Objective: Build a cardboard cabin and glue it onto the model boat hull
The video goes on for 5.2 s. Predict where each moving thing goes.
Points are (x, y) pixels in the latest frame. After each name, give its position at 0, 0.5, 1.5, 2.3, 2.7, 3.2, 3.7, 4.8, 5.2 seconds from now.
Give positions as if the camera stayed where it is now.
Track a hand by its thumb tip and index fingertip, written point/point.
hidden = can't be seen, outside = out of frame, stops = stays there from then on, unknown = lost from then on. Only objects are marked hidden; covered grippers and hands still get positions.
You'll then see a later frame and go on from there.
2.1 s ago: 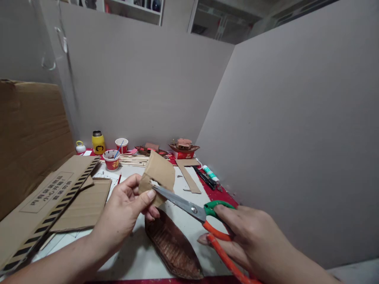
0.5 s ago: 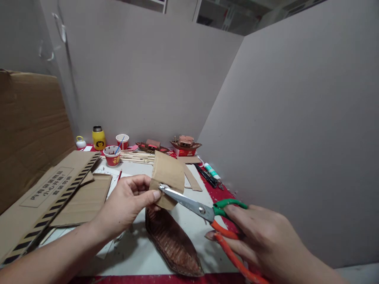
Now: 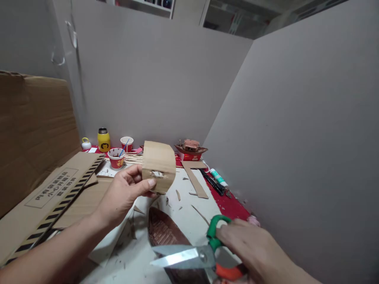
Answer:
curved cardboard cabin piece: (159, 166) (152, 162) (170, 183) (174, 183) (174, 185) (173, 189) (178, 191) stops
green and orange scissors: (205, 256) (202, 214) (187, 197) stops
left hand: (159, 180)/(158, 172) (153, 173)/(150, 166) (169, 198)/(167, 191) (178, 207)/(172, 189) (179, 209)/(171, 189) (173, 216)/(175, 199) (186, 217)/(188, 205) (177, 201)/(181, 205) (177, 201)/(180, 198)
right hand: (214, 266)/(227, 256) (208, 231)/(217, 223) (184, 197)/(175, 198) (182, 206)/(176, 208) (182, 210)/(182, 219) (179, 218)/(179, 229) (187, 205)/(178, 201) (182, 213)/(172, 204) (180, 211)/(172, 206)

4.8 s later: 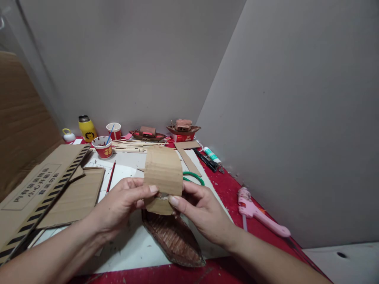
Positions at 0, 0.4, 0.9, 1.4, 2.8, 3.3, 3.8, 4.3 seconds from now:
curved cardboard cabin piece: (163, 178) (162, 178) (161, 181) (165, 178) (175, 177) (183, 180) (186, 192) (141, 170)
right hand: (169, 199)/(160, 190) (167, 198)/(160, 192) (166, 199)/(161, 195) (169, 194)/(164, 190) (176, 200)/(176, 193) (183, 209)/(179, 201) (192, 221)/(183, 207) (263, 216)/(252, 199)

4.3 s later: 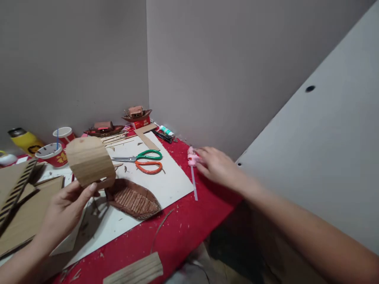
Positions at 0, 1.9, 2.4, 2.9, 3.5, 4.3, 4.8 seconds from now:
curved cardboard cabin piece: (91, 163) (115, 186) (113, 179) (91, 162) (117, 180) (116, 194) (126, 198)
pink hot glue gun: (197, 159) hidden hidden (167, 170) (177, 170) (181, 172) (181, 172)
left hand: (102, 185)/(102, 182) (115, 200)/(113, 200) (108, 192)/(104, 202) (89, 180)/(85, 174) (112, 199)/(112, 194) (105, 209)/(102, 184) (113, 214)/(112, 207)

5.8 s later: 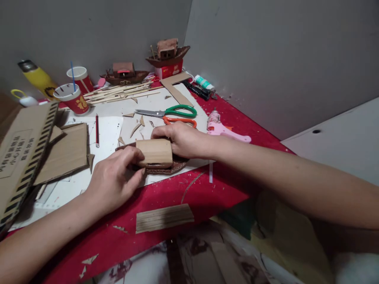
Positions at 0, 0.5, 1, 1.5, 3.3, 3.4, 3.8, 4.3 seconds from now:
curved cardboard cabin piece: (154, 153) (155, 156) (157, 159) (160, 164) (148, 153) (154, 154) (159, 156) (164, 163)
brown model boat hull: (155, 162) (153, 162) (155, 163) (152, 161) (149, 157) (154, 157) (157, 160) (166, 167)
left hand: (140, 169)/(141, 163) (143, 182)/(140, 163) (148, 176)/(151, 181) (138, 181)/(149, 179) (149, 173)/(147, 172) (151, 173)/(148, 173) (154, 172)/(152, 176) (150, 179)/(153, 184)
right hand: (164, 147)/(157, 149) (165, 149)/(158, 152) (164, 150)/(154, 151) (169, 153)/(153, 144) unknown

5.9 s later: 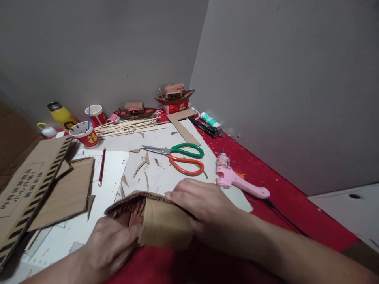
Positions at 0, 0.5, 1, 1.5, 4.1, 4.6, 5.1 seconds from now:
curved cardboard cabin piece: (166, 223) (165, 208) (159, 204) (161, 206) stops
brown model boat hull: (153, 211) (165, 212) (164, 215) (161, 215) (160, 213) (160, 213) (162, 215)
left hand: (139, 238)/(149, 235) (149, 233)/(149, 225) (147, 228)/(140, 231) (147, 225)/(141, 231) (146, 219)/(144, 235) (146, 220)/(144, 234) (148, 222)/(145, 236)
right hand: (179, 207)/(166, 207) (177, 201)/(170, 206) (175, 199)/(166, 201) (229, 192)/(214, 177) unknown

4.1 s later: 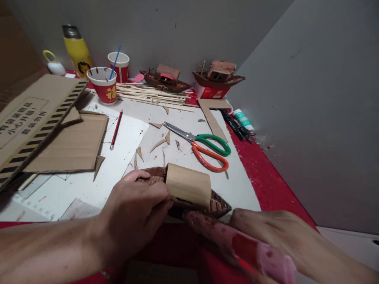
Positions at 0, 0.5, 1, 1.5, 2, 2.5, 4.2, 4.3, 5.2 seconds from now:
curved cardboard cabin piece: (188, 186) (188, 187) (187, 189) (185, 191) (183, 196) (177, 194) (187, 194) stops
pink hot glue gun: hidden hidden hidden (298, 248) (286, 232) (286, 232) hidden hidden (245, 271)
brown model boat hull: (184, 196) (183, 196) (184, 199) (183, 200) (176, 205) (173, 199) (184, 206) stops
left hand: (164, 197)/(160, 213) (164, 199)/(161, 213) (164, 201)/(159, 214) (167, 206)/(161, 215) (156, 209)/(156, 210) (154, 202)/(147, 212) (166, 203)/(158, 205) (167, 202)/(160, 205) (166, 199)/(158, 204)

